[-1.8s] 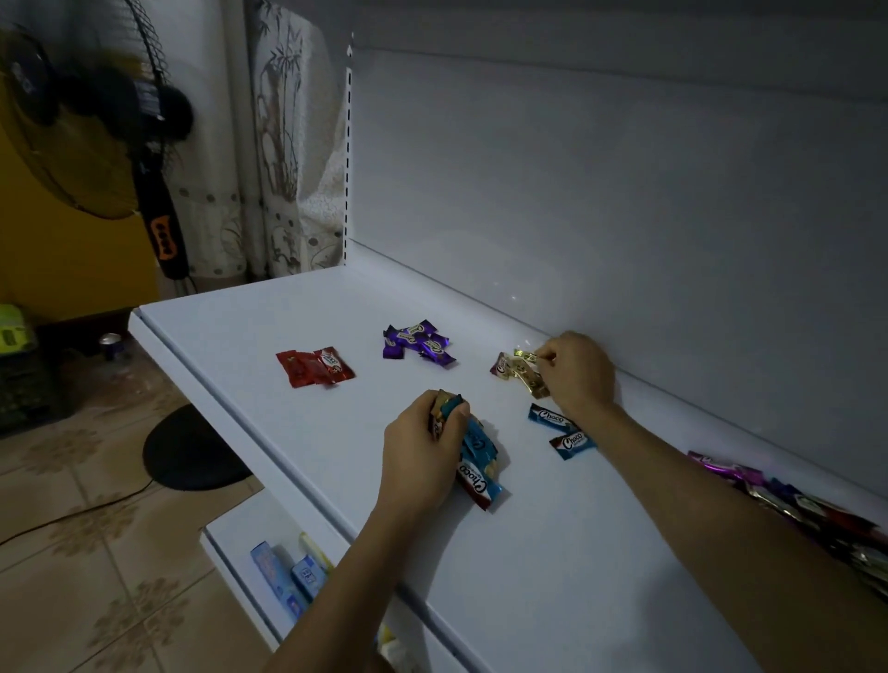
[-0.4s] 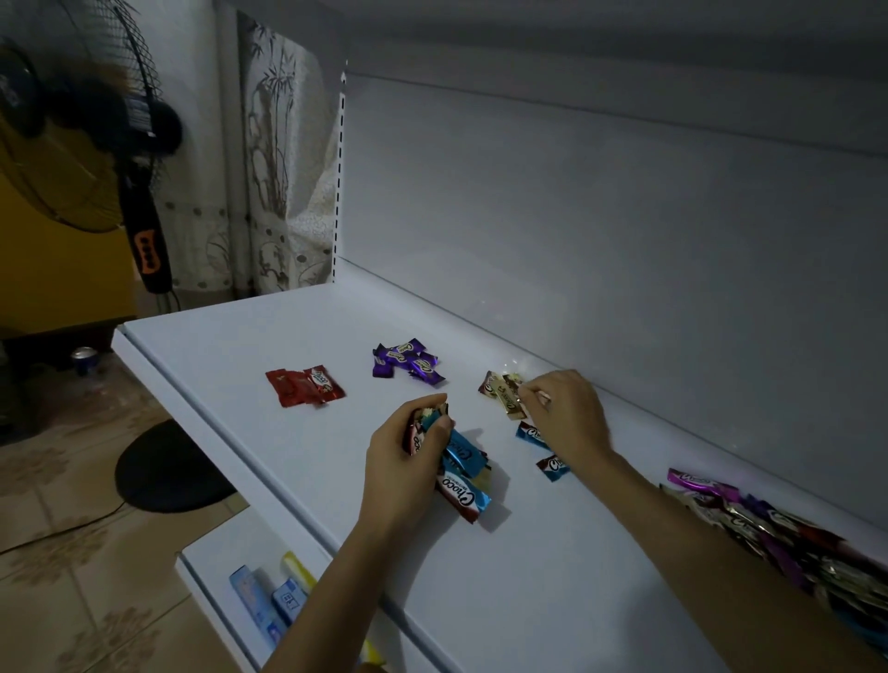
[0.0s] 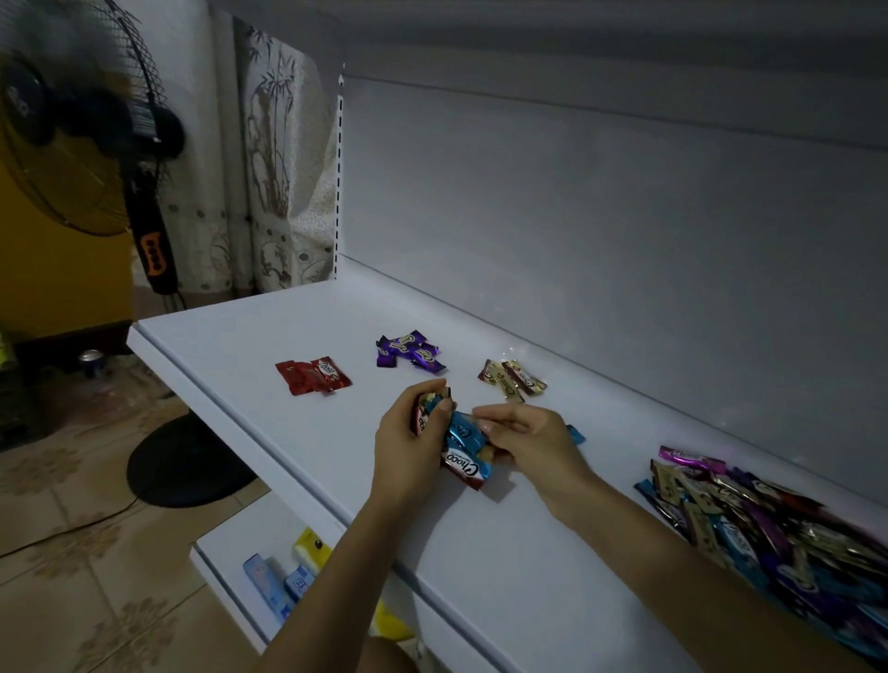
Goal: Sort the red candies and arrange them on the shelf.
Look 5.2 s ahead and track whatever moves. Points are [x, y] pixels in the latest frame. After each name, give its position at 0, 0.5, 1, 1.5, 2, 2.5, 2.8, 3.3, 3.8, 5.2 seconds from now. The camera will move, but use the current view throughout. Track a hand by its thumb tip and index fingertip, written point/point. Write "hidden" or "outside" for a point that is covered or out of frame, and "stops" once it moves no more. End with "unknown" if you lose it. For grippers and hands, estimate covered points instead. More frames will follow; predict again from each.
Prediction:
handful of mixed candies: [457, 440] [456, 436] [458, 440] [456, 437] [450, 435] [412, 415] [409, 413] [472, 453] [524, 482] [502, 469]
gold wrapped candy: hidden [476, 411] [519, 360] [525, 379] stops
red wrapped candy: hidden hidden hidden hidden [500, 392] [333, 355] [319, 361] [326, 365] stops
blue wrapped candy: hidden hidden hidden hidden hidden hidden hidden [492, 452] [645, 465] hidden
left hand: [445, 401]/[448, 382] [437, 399]/[438, 383] [436, 398]/[433, 382] [439, 396]/[437, 379] [429, 397]/[426, 383] [381, 389]/[376, 373] [377, 388]/[371, 372] [479, 408]/[477, 396] [538, 469]/[533, 429] [524, 467]/[504, 418]
right hand: [481, 425]/[472, 414] [483, 405]/[482, 389] [534, 361]/[533, 354] [472, 433]/[458, 414] [496, 391]/[498, 394] [348, 349]/[342, 352] [322, 350]/[321, 358] [476, 442]/[470, 424] [593, 441]/[582, 424] [561, 458]/[555, 456]

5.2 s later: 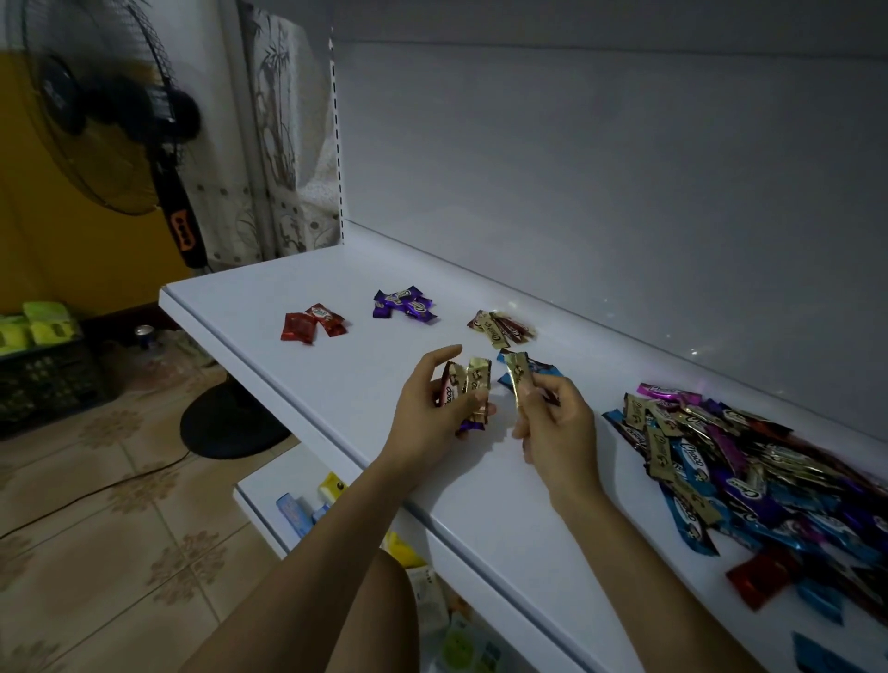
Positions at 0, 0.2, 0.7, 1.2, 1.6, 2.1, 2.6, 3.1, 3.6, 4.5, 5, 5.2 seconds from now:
handful of mixed candies: [465, 391] [467, 388] [461, 382] [456, 380] [462, 390] [451, 381] [461, 377] [450, 380] [449, 373] hidden hidden hidden
gold wrapped candy: [520, 377] [531, 372] [523, 301] [510, 321] [510, 321] hidden hidden hidden hidden hidden hidden hidden
gold wrapped candy: hidden hidden hidden hidden [477, 384] [508, 297] [490, 312] hidden hidden hidden hidden hidden
gold wrapped candy: hidden hidden hidden hidden hidden hidden [465, 351] [519, 297] [496, 310] hidden hidden hidden
gold wrapped candy: hidden hidden hidden hidden hidden hidden hidden hidden [455, 381] [503, 315] stops
purple wrapped candy: hidden hidden hidden hidden hidden hidden hidden hidden [470, 395] [469, 396] [459, 363] [434, 342]
left hand: [485, 390]/[467, 347] [484, 385]/[468, 374] [471, 363]/[464, 369] [466, 365]/[458, 368] [481, 374]/[468, 381] [446, 354]/[464, 362] [463, 359]/[464, 335] [465, 366]/[437, 325] [461, 364]/[428, 322] [468, 372]/[448, 340] [429, 357]/[426, 351] [400, 372]/[383, 337]
right hand: [521, 383]/[519, 383] [532, 393]/[530, 377] [532, 314]/[529, 312] [498, 357]/[505, 357] [468, 357]/[467, 366] [516, 302]/[518, 303] [478, 328]/[477, 346] [524, 309]/[517, 311] [511, 310]/[505, 318] [533, 321]/[527, 322] [460, 369]/[456, 360] [443, 339]/[435, 340]

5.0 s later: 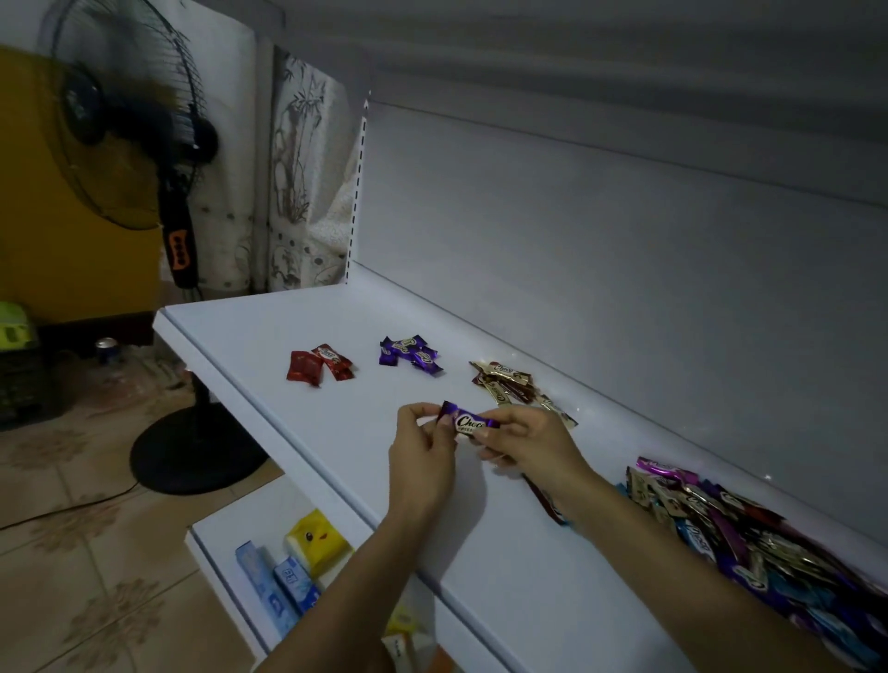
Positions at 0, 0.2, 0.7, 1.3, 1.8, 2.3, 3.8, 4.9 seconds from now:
purple wrapped candy: [469, 422] [441, 396] [417, 355] [415, 356] [415, 356] [415, 356] hidden hidden
handful of mixed candies: hidden hidden hidden hidden hidden hidden [539, 443] [292, 399]
red wrapped candy: hidden hidden hidden hidden hidden hidden [571, 433] [318, 345]
left hand: [446, 415]/[442, 408] [412, 427]/[395, 388] [408, 431]/[387, 405] [506, 488]/[498, 452] outside/[856, 634] outside/[859, 597] [547, 417]/[574, 431] [290, 365]/[296, 361]
right hand: [477, 430]/[473, 421] [455, 396]/[448, 397] [418, 363]/[424, 369] [525, 455]/[514, 458] [882, 622]/[856, 604] outside [563, 448]/[562, 472] [328, 327]/[339, 355]

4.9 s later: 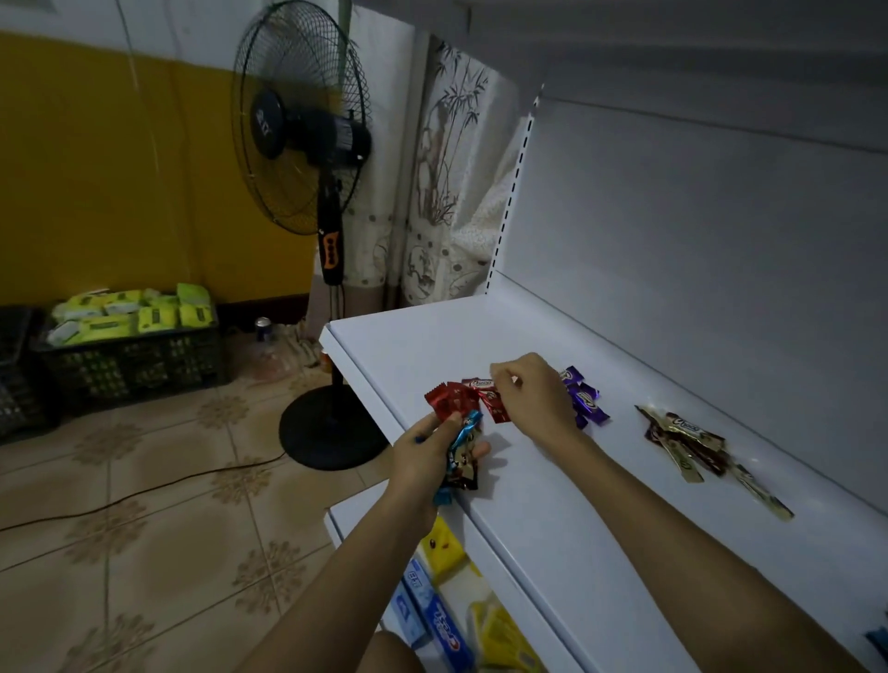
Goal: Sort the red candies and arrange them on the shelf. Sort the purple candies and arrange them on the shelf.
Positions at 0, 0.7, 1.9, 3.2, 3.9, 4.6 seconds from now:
handful of mixed candies: [462, 452] [465, 437] [702, 562] [671, 538] [646, 535] [675, 551]
blue wrapped candy: hidden hidden [807, 544] [805, 624] stops
gold wrapped candy: hidden hidden [738, 564] [716, 447] [738, 459] hidden
pink wrapped candy: hidden hidden hidden [679, 557] [680, 543] [682, 529]
left hand: [462, 415]/[465, 408] [448, 407]/[459, 409] [725, 532]/[711, 505] [683, 496]/[686, 498] [634, 474]/[659, 481] [690, 524]/[667, 484]
right hand: [494, 367]/[504, 399] [478, 391]/[470, 386] [814, 515]/[819, 495] [734, 469]/[723, 467] [661, 551]/[653, 509] [823, 546]/[795, 530]

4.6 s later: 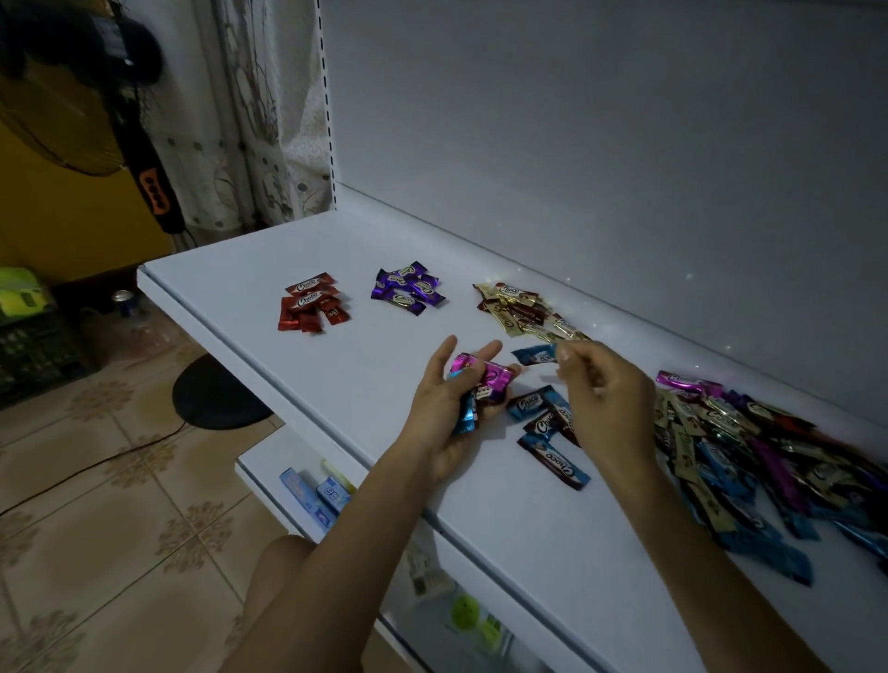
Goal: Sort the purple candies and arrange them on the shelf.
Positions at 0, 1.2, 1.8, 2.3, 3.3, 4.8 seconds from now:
handful of mixed candies: [477, 387] [369, 372] [394, 373] hidden hidden hidden
blue wrapped candy: [537, 355] [546, 408] stops
pink wrapped candy: [483, 369] [423, 305] [432, 336] [439, 358] stops
blue wrapped candy: hidden hidden [388, 348] [584, 423] hidden [607, 419]
purple wrapped candy: hidden hidden hidden [497, 398] [428, 255] [427, 284]
left hand: [482, 361]/[471, 336] [363, 330]/[371, 331] [408, 361]/[352, 288] [501, 402]/[500, 342] [461, 369]/[469, 365] [801, 494]/[769, 424]
right hand: [565, 347]/[554, 342] [443, 306]/[437, 309] [391, 347]/[388, 330] [571, 425]/[570, 410] [439, 256]/[439, 266] [832, 483]/[806, 471]

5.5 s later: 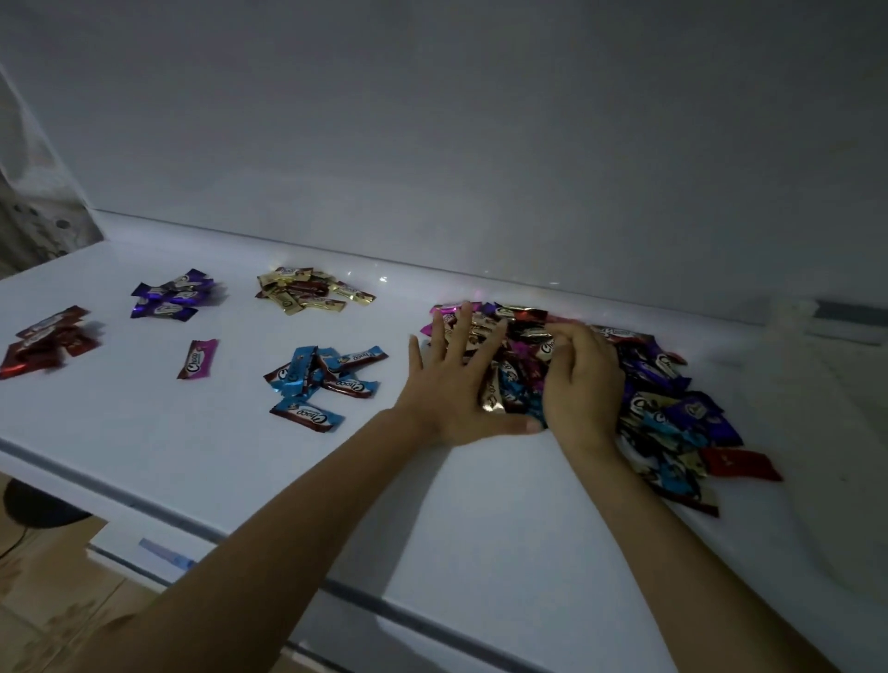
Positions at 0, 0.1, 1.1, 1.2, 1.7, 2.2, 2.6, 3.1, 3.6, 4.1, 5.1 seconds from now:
handful of blue and gold candies: hidden hidden [431, 287] [406, 276] [94, 353] [175, 329] [215, 346] [177, 338] [192, 324] [175, 335] [185, 336]
blue wrapped candy: hidden hidden [453, 367] [427, 353] [221, 307] [287, 367] stops
gold wrapped candy: hidden hidden hidden hidden hidden hidden [236, 323] [269, 272] hidden hidden [249, 284]
gold wrapped candy: hidden hidden hidden hidden hidden hidden hidden [174, 303] [212, 281] [201, 272] [191, 270]
gold wrapped candy: hidden hidden hidden hidden hidden hidden hidden [134, 297] [153, 279] [143, 287] [262, 290]
left hand: [533, 423]/[505, 319] [532, 406]/[516, 325] [422, 268]/[435, 276] [392, 257]/[405, 266] [60, 331]/[71, 330] [152, 301]/[170, 296] [197, 317]/[221, 311] [157, 316]/[172, 308] [174, 298]/[192, 286] [160, 307]/[175, 291] [168, 302]/[174, 285]
right hand: [567, 340]/[549, 330] [568, 343]/[549, 332] [443, 324]/[442, 320] [420, 344]/[415, 341] [224, 305]/[228, 302] [293, 351]/[298, 348] [224, 316]/[207, 305] [287, 269]/[284, 263] [226, 278]/[223, 281] [202, 272]/[230, 303] [256, 274]/[266, 282]

